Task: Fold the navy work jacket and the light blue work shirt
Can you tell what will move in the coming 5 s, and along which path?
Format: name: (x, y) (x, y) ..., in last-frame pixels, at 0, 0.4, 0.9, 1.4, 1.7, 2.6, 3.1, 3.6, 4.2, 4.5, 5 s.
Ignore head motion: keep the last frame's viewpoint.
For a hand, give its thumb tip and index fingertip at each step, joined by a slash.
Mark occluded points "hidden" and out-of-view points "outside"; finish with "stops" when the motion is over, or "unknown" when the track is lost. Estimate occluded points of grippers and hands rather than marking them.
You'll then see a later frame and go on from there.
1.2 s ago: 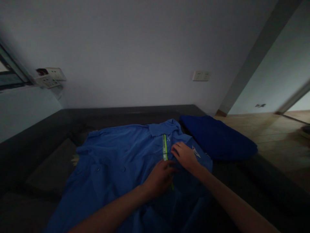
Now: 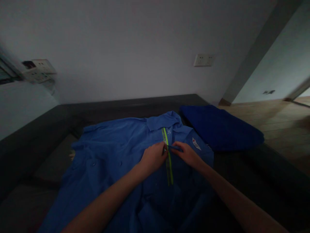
light blue work shirt: (133, 167) (132, 166) (134, 164) (134, 165) (134, 165) (135, 165) (134, 165) (138, 168) (140, 175) (139, 176) (139, 173)
left hand: (166, 151)/(166, 151) (167, 147)/(167, 151) (169, 147)/(167, 152) (168, 149)/(167, 152) (168, 149)/(167, 153) (168, 148)/(170, 141) (168, 148)/(170, 149) (151, 141)/(154, 141) (161, 159)/(163, 159) (158, 157)/(161, 157) (153, 158)/(160, 159)
right hand: (170, 149)/(170, 150) (170, 148)/(168, 150) (170, 148)/(169, 151) (172, 145)/(172, 149) (173, 146)/(173, 150) (173, 147)/(171, 148) (172, 149)/(171, 150) (178, 141)/(177, 142) (178, 152)/(173, 146) (164, 161)/(164, 158) (164, 160)/(163, 157)

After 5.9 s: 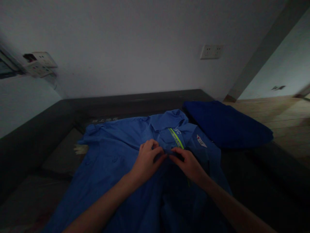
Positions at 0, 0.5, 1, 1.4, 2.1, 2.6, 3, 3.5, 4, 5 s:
light blue work shirt: (144, 167) (144, 168) (145, 168) (145, 169) (144, 169) (145, 170) (144, 173) (146, 179) stops
left hand: (165, 155)/(164, 155) (166, 157)/(164, 156) (165, 155)/(165, 157) (164, 155)/(165, 156) (166, 158)/(168, 153) (165, 156)/(167, 154) (163, 158)/(165, 153) (140, 158)/(143, 156) (144, 164)/(147, 163) (146, 174)/(151, 170)
right hand: (169, 156)/(165, 154) (169, 156)/(165, 155) (169, 156)/(167, 157) (170, 157)/(170, 159) (171, 156)/(169, 155) (170, 156)/(167, 156) (172, 153)/(170, 153) (175, 149)/(174, 151) (175, 152)/(169, 148) (155, 173)/(155, 173)

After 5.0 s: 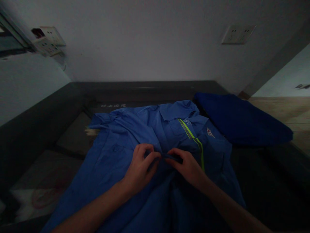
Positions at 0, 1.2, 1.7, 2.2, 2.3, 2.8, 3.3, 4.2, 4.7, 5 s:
light blue work shirt: (155, 165) (156, 167) (157, 166) (156, 166) (156, 166) (156, 167) (158, 167) (162, 167) stops
left hand: (155, 159)/(160, 156) (158, 158)/(159, 161) (159, 161)/(161, 157) (160, 161)/(161, 157) (160, 161)/(160, 158) (157, 163)/(162, 160) (146, 146)/(148, 147) (151, 156)/(152, 150) (159, 164)/(161, 155) (152, 157)/(157, 156)
right hand: (164, 159)/(164, 159) (163, 159)/(164, 162) (168, 159)/(166, 159) (168, 160)/(162, 159) (168, 161)/(161, 159) (166, 162)/(161, 162) (168, 155)/(167, 156) (181, 148)/(174, 139) (163, 159)/(163, 159) (164, 157)/(163, 157)

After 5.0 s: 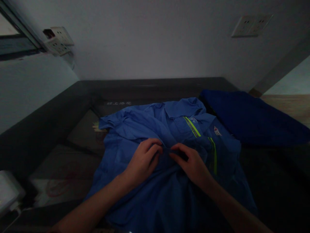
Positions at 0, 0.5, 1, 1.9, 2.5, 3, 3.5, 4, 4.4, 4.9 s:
left hand: (157, 154)/(162, 153) (162, 155)/(165, 153) (163, 156)/(164, 157) (162, 158)/(164, 157) (163, 157)/(166, 153) (160, 157)/(164, 156) (153, 143)/(157, 140) (158, 154)/(158, 150) (158, 153)/(156, 150) (163, 157)/(165, 156)
right hand: (170, 154)/(168, 154) (169, 156)/(167, 155) (169, 156)/(168, 156) (168, 156)/(168, 156) (171, 156)/(167, 157) (170, 158)/(167, 160) (175, 150)/(176, 152) (189, 138)/(192, 148) (193, 134)/(196, 143) (167, 160)/(169, 156)

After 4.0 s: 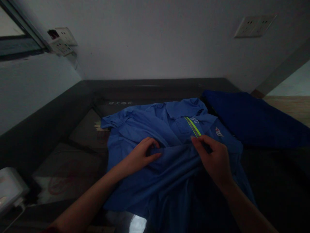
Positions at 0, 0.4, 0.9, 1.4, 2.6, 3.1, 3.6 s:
left hand: (159, 154)/(159, 149) (159, 153)/(157, 150) (164, 157)/(166, 155) (163, 156)/(165, 154) (164, 157)/(164, 159) (164, 156)/(164, 149) (168, 160)/(165, 153)
right hand: (191, 138)/(193, 148) (195, 135)/(198, 143) (168, 159)/(170, 156) (170, 157)/(170, 156) stops

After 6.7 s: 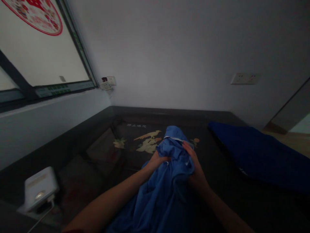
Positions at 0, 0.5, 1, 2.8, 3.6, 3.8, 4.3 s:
light blue work shirt: (164, 184) (132, 150) (118, 134) (107, 138) stops
navy work jacket: (263, 154) (263, 154) (263, 154) (263, 154) (241, 153) (210, 155) (192, 174)
right hand: (178, 166)/(182, 147) (193, 172)/(189, 167) (190, 174)/(186, 175) (233, 157)/(235, 149) (221, 153)/(218, 147) (196, 165)/(191, 157) (193, 207)/(185, 190)

